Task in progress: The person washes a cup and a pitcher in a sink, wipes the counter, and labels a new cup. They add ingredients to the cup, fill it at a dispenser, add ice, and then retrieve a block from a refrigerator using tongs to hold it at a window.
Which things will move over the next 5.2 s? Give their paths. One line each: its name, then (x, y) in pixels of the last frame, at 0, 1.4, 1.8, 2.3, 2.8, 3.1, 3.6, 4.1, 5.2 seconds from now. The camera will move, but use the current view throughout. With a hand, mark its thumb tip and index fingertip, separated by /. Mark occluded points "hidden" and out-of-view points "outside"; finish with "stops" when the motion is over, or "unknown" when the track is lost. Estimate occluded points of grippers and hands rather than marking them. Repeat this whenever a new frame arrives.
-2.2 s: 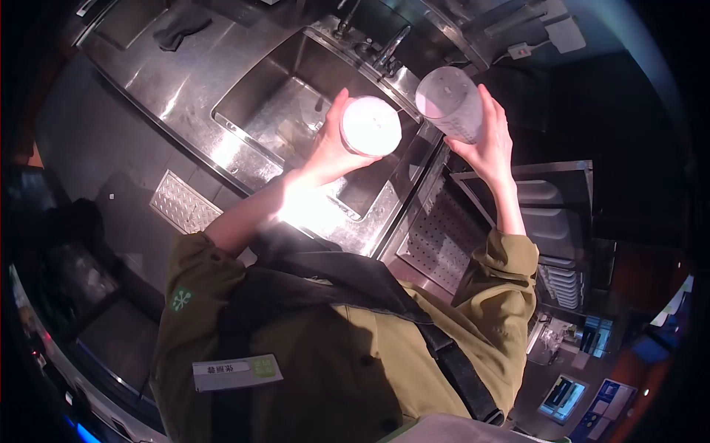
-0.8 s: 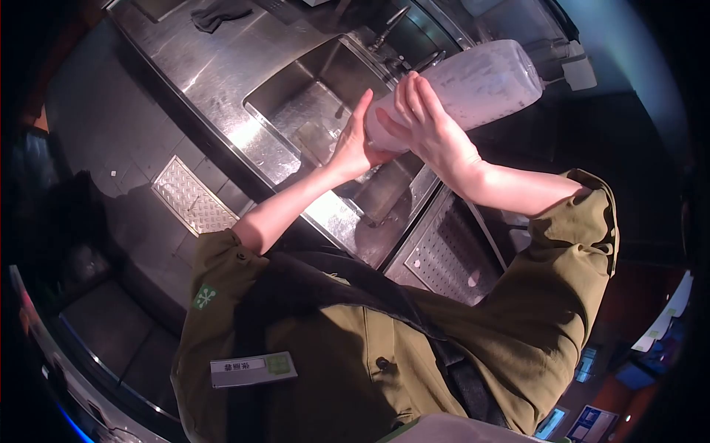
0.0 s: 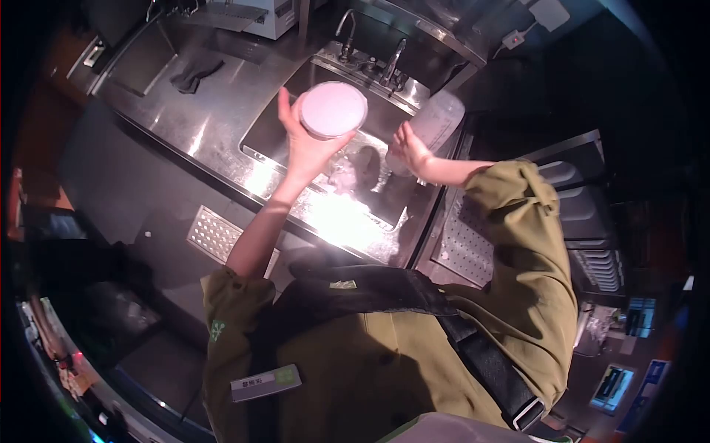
cup of pink drink: (333, 111) (90, 312) (128, 201) (268, 70) (224, 46) (88, 158) (61, 354) (87, 394) hidden
clear plastic shaker cup: (428, 131) (373, 171) stops
left hand: (350, 134)/(280, 91) (104, 322)/(62, 331) (150, 222)/(80, 204) (288, 96)/(206, 57) (243, 65)/(164, 46) (107, 164)/(57, 181) (64, 344)/(63, 377) (85, 384)/(95, 411) (228, 148)/(227, 136)
right hand: (408, 160)/(389, 145) (370, 174)/(387, 176) (254, 120)/(244, 100) (332, 59)/(293, 52) (355, 128)/(358, 143) (381, 144)/(385, 149) (236, 182)/(251, 186) (104, 308)/(113, 302) (385, 94)/(407, 92)

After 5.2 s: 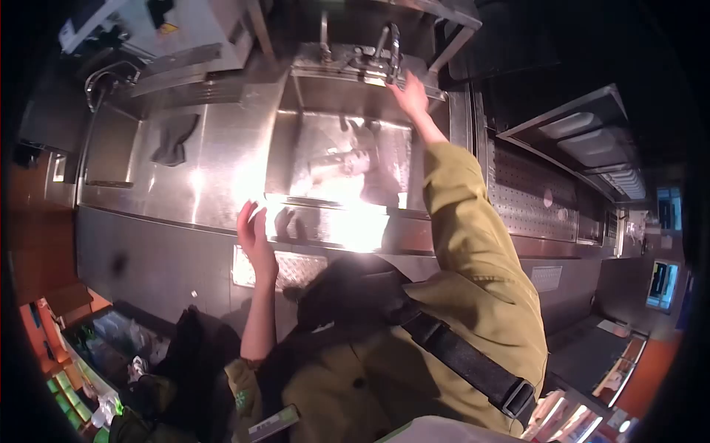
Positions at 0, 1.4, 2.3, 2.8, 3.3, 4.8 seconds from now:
clear plastic shaker cup: (390, 150) (390, 150) (392, 151) (392, 151) (392, 154) (380, 167)
dark gray cloth: (174, 138) (174, 138) (174, 138) (174, 138) (177, 129) (335, 173)
small clear shaker cap: (547, 198) (547, 198) (365, 134) hidden hidden hidden
left hand: (263, 215)/(253, 202) (358, 149)/(362, 154) (316, 151)/(324, 151) (333, 157)/(334, 159) (177, 117)/(178, 115) (365, 156)/(360, 156)
right hand: (388, 84)/(408, 73) (534, 184)/(541, 182) (371, 127)/(362, 125) (390, 137)/(398, 124) (387, 148)/(388, 148) (415, 173)/(412, 162)

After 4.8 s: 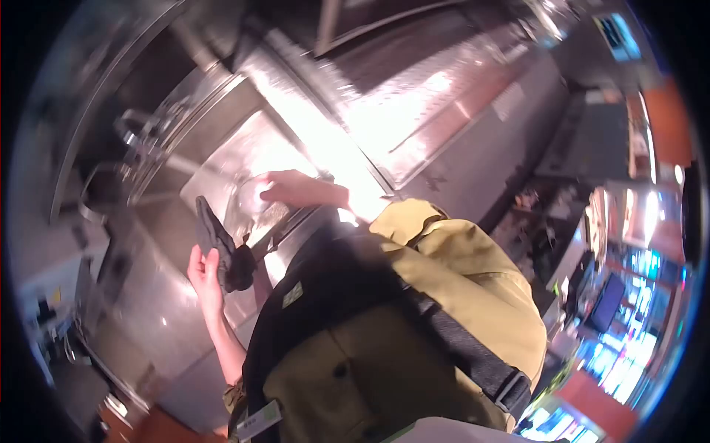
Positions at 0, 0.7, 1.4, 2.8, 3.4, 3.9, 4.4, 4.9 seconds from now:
clear plastic shaker cup: (251, 199) hidden hidden (253, 198) (251, 182) (240, 203) (236, 179) (225, 193)
dark gray cloth: (225, 249) (470, 90) (380, 89) (329, 126) (357, 197) (342, 198) stops
left hand: (214, 245)/(214, 244) (463, 58)/(471, 50) (230, 180)/(212, 195) (240, 176)/(233, 172) (250, 165)/(264, 169) (257, 212)/(253, 207) (242, 194)/(244, 192) (193, 208)/(199, 209)
right hand: (266, 197)/(262, 179) (472, 80)/(481, 70) (395, 89)/(383, 80) (307, 142)/(302, 117) (302, 201)/(298, 165) (388, 82)/(404, 71) (290, 117)/(289, 92) (252, 170)/(257, 167)

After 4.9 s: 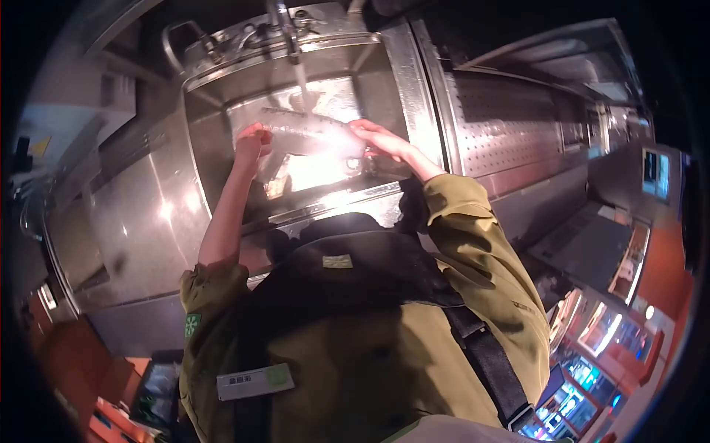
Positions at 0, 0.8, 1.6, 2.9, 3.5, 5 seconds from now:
clear plastic shaker cup: (311, 133) (301, 114) (316, 135) (515, 93) (526, 98) (526, 98)
clear plastic shaker cup: (286, 152) (286, 152) hidden (279, 119) (319, 108) (310, 114)
left hand: (261, 129)/(268, 133) (300, 129)/(305, 128) (266, 126)/(270, 127) (310, 136)/(308, 136) (317, 126)/(319, 128) (300, 114)/(298, 112)
right hand: (353, 128)/(349, 127) (344, 151)/(353, 124) (359, 153)/(364, 130) (529, 75)/(549, 76) (511, 126)/(520, 130) (374, 132)/(375, 117)

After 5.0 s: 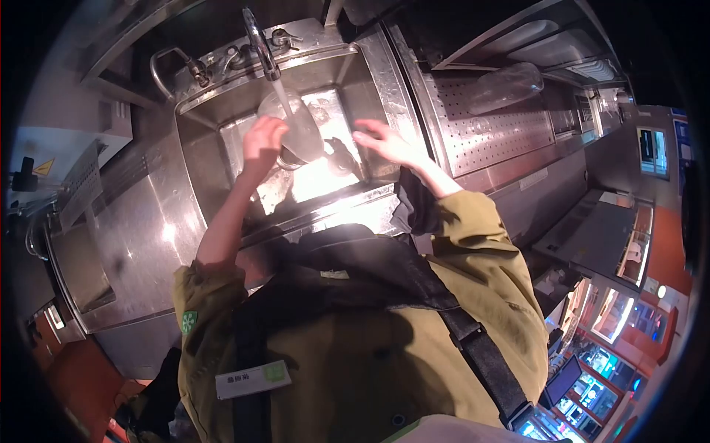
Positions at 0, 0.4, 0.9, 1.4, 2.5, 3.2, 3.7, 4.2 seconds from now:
clear plastic shaker cup: (293, 126) (293, 156) (437, 94) (479, 86) (497, 86) stops
clear domed shaker lid: (338, 157) (338, 157) (338, 157) (332, 159) (284, 151) (539, 80) hidden hidden
clear domed shaker lid: (318, 114) (318, 114) (318, 114) (318, 114) (318, 114) (318, 114) (318, 114) (304, 157)
left hand: (284, 128)/(282, 126) (265, 171)/(269, 170) (308, 179)/(310, 179) (338, 175)/(346, 168) (287, 164)/(281, 161) (533, 78)/(531, 56) (287, 139)/(288, 134) (293, 150)/(295, 150)
right hand: (355, 138)/(357, 124) (323, 145)/(338, 118) (468, 83)/(494, 64) (488, 54)/(515, 49) (448, 124)/(466, 120) (461, 143)/(478, 138) (454, 133)/(473, 128) (318, 140)/(311, 154)

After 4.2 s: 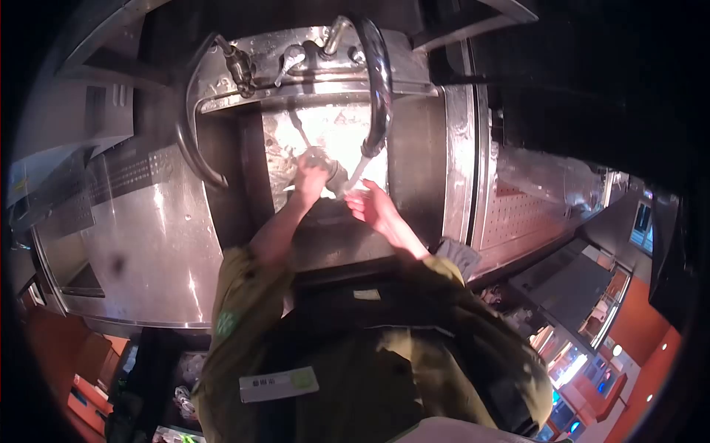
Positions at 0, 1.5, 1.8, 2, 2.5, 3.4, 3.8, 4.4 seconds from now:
dark gray cloth: (457, 258) (457, 258) (451, 267) (446, 256) (413, 238) (453, 268) stops
clear domed shaker lid: (335, 179) (599, 249) (602, 207) hidden hidden (598, 218) (598, 218) hidden
left hand: (326, 173)/(328, 172) (466, 271)/(467, 253) (450, 268)/(451, 253) (447, 255)/(445, 242) (419, 226)/(414, 210) unknown
right hand: (365, 182)/(352, 193) (603, 248)/(611, 244) (596, 214)/(608, 200) (578, 253)/(588, 238) (532, 263)/(534, 252) (496, 251)/(503, 229) (531, 289)/(554, 269) (561, 313)/(563, 309)

